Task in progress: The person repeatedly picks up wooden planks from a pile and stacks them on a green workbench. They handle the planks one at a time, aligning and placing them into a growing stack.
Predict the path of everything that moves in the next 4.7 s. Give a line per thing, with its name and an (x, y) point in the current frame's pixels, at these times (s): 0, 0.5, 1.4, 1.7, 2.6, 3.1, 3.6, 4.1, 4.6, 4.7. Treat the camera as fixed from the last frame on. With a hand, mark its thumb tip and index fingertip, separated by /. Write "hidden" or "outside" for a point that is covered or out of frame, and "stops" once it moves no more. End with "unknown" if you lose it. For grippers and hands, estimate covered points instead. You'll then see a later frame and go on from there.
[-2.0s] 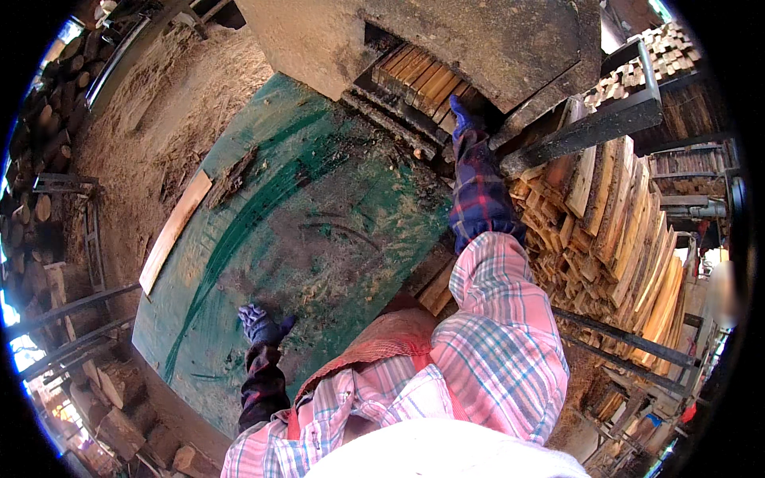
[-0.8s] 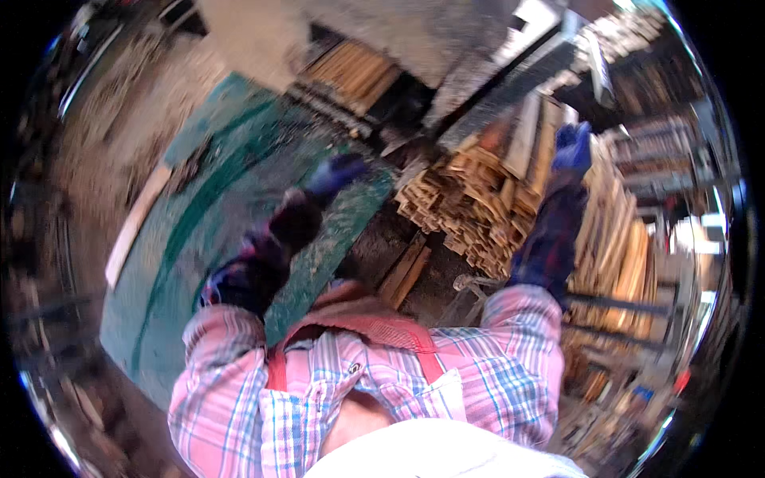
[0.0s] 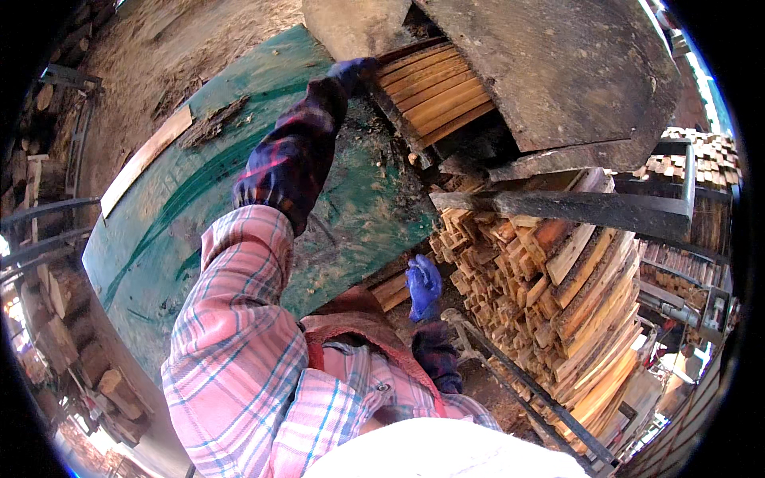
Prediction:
dark reddish bark slab: (409, 51) (272, 145) (628, 322) (579, 254) stops
bundle of sawn planks: (435, 92) (435, 92) (435, 92) (435, 92) (404, 106) (405, 114) (321, 174) (150, 308) (140, 319) (140, 319)
single narrow plank: hidden hidden hidden hidden hidden hidden hidden hidden (140, 346) (245, 322)
left hand: (369, 77)/(373, 64) (247, 224)/(228, 204) (322, 275)/(327, 248) (309, 207)/(309, 185) (349, 95)/(349, 94) (352, 108)/(354, 107) (246, 196)/(254, 189) (157, 356)/(158, 345) (195, 367)/(169, 347) (238, 380)/(224, 351)
right hand: (413, 271)/(418, 258) (301, 243)/(301, 228) (591, 344)/(595, 335) (550, 269)/(558, 274) (396, 127)/(421, 135) (388, 136)/(406, 137) (282, 229)/(299, 214) (174, 352)/(179, 324) (176, 336)/(178, 317) (254, 317)/(262, 303)

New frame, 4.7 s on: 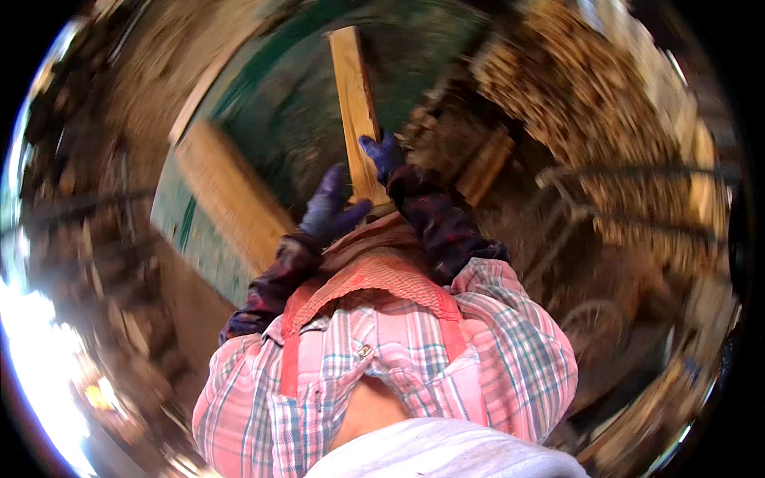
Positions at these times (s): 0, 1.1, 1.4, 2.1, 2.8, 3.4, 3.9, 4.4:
single narrow plank: (357, 116) (583, 196) stops
left hand: (363, 203)/(339, 166) (393, 119)/(381, 88) (410, 110)/(396, 86) (659, 173)/(658, 156) (657, 196)/(663, 201) (567, 149)/(562, 147) (583, 144)/(575, 137) (600, 113)/(594, 106)
right hand: (363, 143)/(366, 135) (496, 176)/(481, 175) (526, 235)/(518, 234) (680, 156)/(683, 162) (680, 180)/(684, 181) (682, 141)/(696, 159) (665, 121)/(683, 127) (656, 99)/(660, 97)

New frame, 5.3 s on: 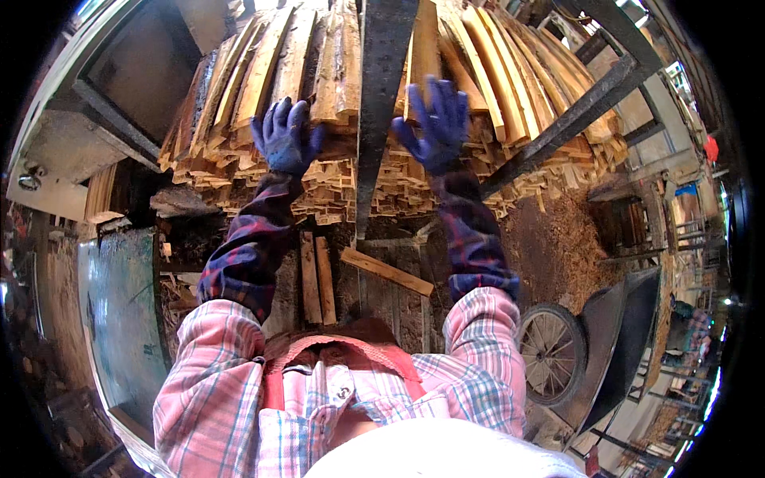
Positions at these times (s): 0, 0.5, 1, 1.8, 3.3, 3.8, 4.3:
bundle of sawn planks: (105, 194) (105, 194) (105, 194) (107, 196) (105, 205) (109, 206) (113, 220)
thin pale slab: hidden hidden hidden (104, 190) (97, 250) stops
left hand: (321, 125)/(306, 103) (279, 197)/(263, 167) (147, 332)/(147, 328) (98, 220)/(103, 222) (92, 262)/(97, 256) (94, 233)/(101, 228) (101, 258)/(108, 250)
right hand: (413, 115)/(427, 92) (445, 99)/(449, 88) (214, 266)/(217, 253) (126, 204)/(139, 195) (137, 199)/(140, 205) (118, 200)/(125, 199) (124, 224)/(132, 228)

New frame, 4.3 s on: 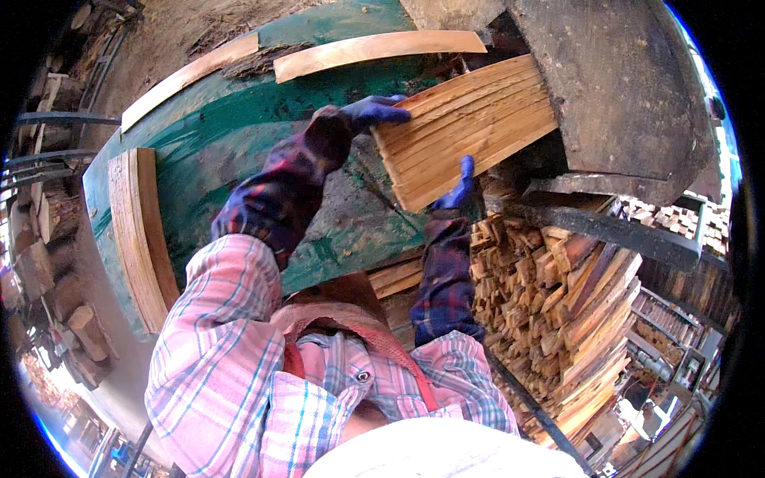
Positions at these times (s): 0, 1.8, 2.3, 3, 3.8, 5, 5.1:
bundle of sawn planks: (141, 237) (174, 253) (218, 258) (202, 204) stops
bundle of sawn planks: (466, 129) (200, 202) (211, 187) (189, 168) stops
left hand: (406, 117)/(408, 108) (107, 279)/(121, 257) (177, 285)/(176, 268) (214, 264)/(214, 257) (203, 328)/(211, 325) (210, 322)/(209, 315) (211, 312)/(208, 303)
right hand: (466, 158)/(449, 148) (133, 208)/(145, 199) (167, 225)/(166, 185) (243, 190)/(232, 159) (244, 180)/(236, 149) stops

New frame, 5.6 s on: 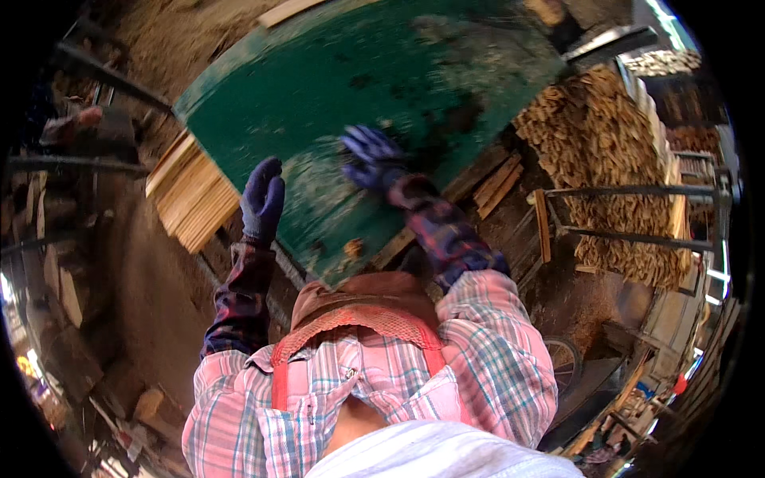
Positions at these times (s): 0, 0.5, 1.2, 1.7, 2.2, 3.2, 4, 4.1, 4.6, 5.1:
rough bark strip: hidden hidden hidden (545, 31) outside stops
bundle of sawn planks: (547, 12) (547, 12) (547, 12) (547, 12) (547, 12) outside (486, 44) (449, 62) (333, 132) (321, 109)
left hand: (277, 179)/(274, 161) (424, 162)/(419, 148) (496, 82)/(491, 76) (531, 52)/(517, 44) outside outside (443, 49)/(428, 54) (407, 92)/(388, 92) (371, 207)/(354, 200) (437, 182)/(418, 172)
right hand: (352, 168)/(350, 137) (525, 216)/(522, 212) (553, 38)/(548, 41) (509, 57)/(500, 59) (551, 56)/(545, 56) (545, 9)/(543, 20) (491, 80)/(491, 82) (468, 111)/(465, 105) (395, 172)/(387, 168) (505, 152)/(486, 152)

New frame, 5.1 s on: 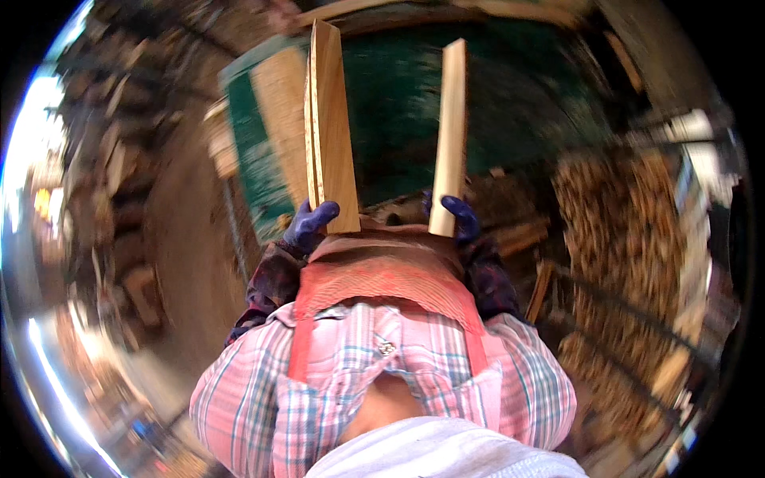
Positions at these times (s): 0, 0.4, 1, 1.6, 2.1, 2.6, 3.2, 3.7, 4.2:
pale narrow plank: (449, 137) (498, 213) (539, 310) stops
tapered brown plank: (336, 129) (470, 155) (478, 217) (462, 240) (515, 234) stops
thin brown plank: (313, 125) (508, 159) (532, 221) (512, 215) (470, 202) (456, 200) hidden hidden hidden
left hand: (337, 205)/(340, 193) (462, 198)/(465, 210) (502, 244)/(491, 240) (494, 238)/(487, 245) (463, 232)/(452, 234) (448, 233)/(446, 227) (490, 151)/(489, 145) (524, 110)/(517, 105) (535, 108)/(530, 104)
right hand: (446, 200)/(435, 195) (486, 258)/(475, 246) (536, 254)/(532, 249) (511, 247)/(497, 235) (509, 236)/(507, 232) (446, 202)/(448, 197) (583, 138)/(582, 134) (609, 84)/(610, 86) (610, 76)/(612, 80)

